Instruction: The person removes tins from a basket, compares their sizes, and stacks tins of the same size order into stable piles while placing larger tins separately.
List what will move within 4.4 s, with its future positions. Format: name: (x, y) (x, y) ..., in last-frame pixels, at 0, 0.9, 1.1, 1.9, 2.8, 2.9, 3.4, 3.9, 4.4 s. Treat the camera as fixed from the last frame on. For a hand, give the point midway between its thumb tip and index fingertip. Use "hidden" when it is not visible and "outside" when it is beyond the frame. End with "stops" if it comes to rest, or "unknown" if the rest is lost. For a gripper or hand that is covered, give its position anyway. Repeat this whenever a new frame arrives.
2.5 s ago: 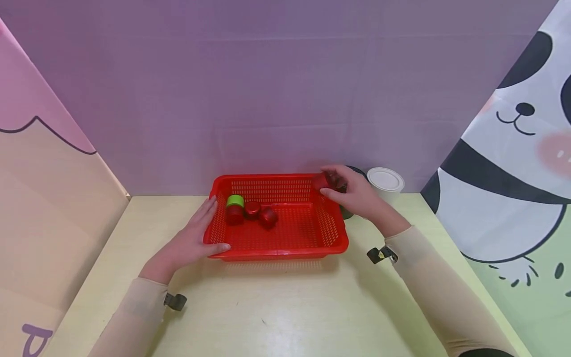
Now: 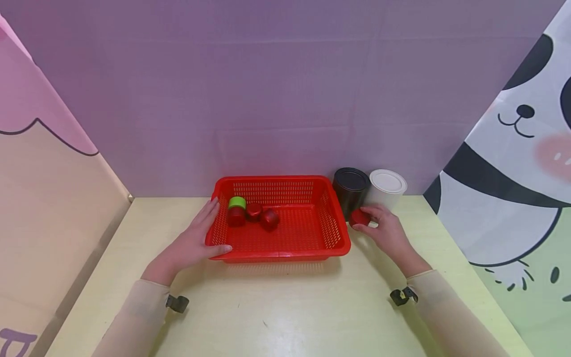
right hand: (365, 217) (363, 221) (362, 221) (363, 219) (365, 206) (362, 204) (349, 197) (332, 190) (311, 185)

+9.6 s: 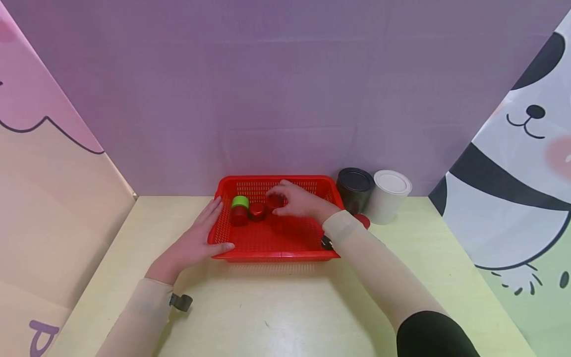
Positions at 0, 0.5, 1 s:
small red tin: (275, 201) (277, 195) (286, 185)
right hand: (282, 205) (284, 197) (293, 188)

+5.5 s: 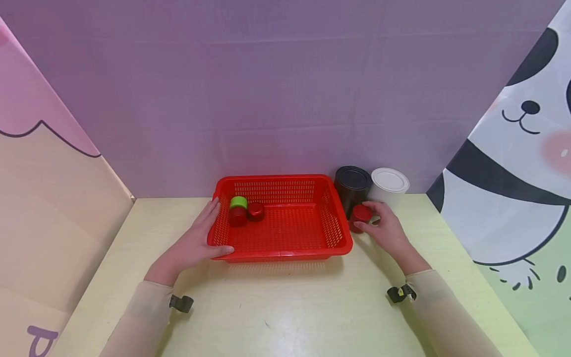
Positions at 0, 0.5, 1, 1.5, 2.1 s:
right hand: (368, 212) (370, 210) (373, 205) (359, 197) (320, 192)

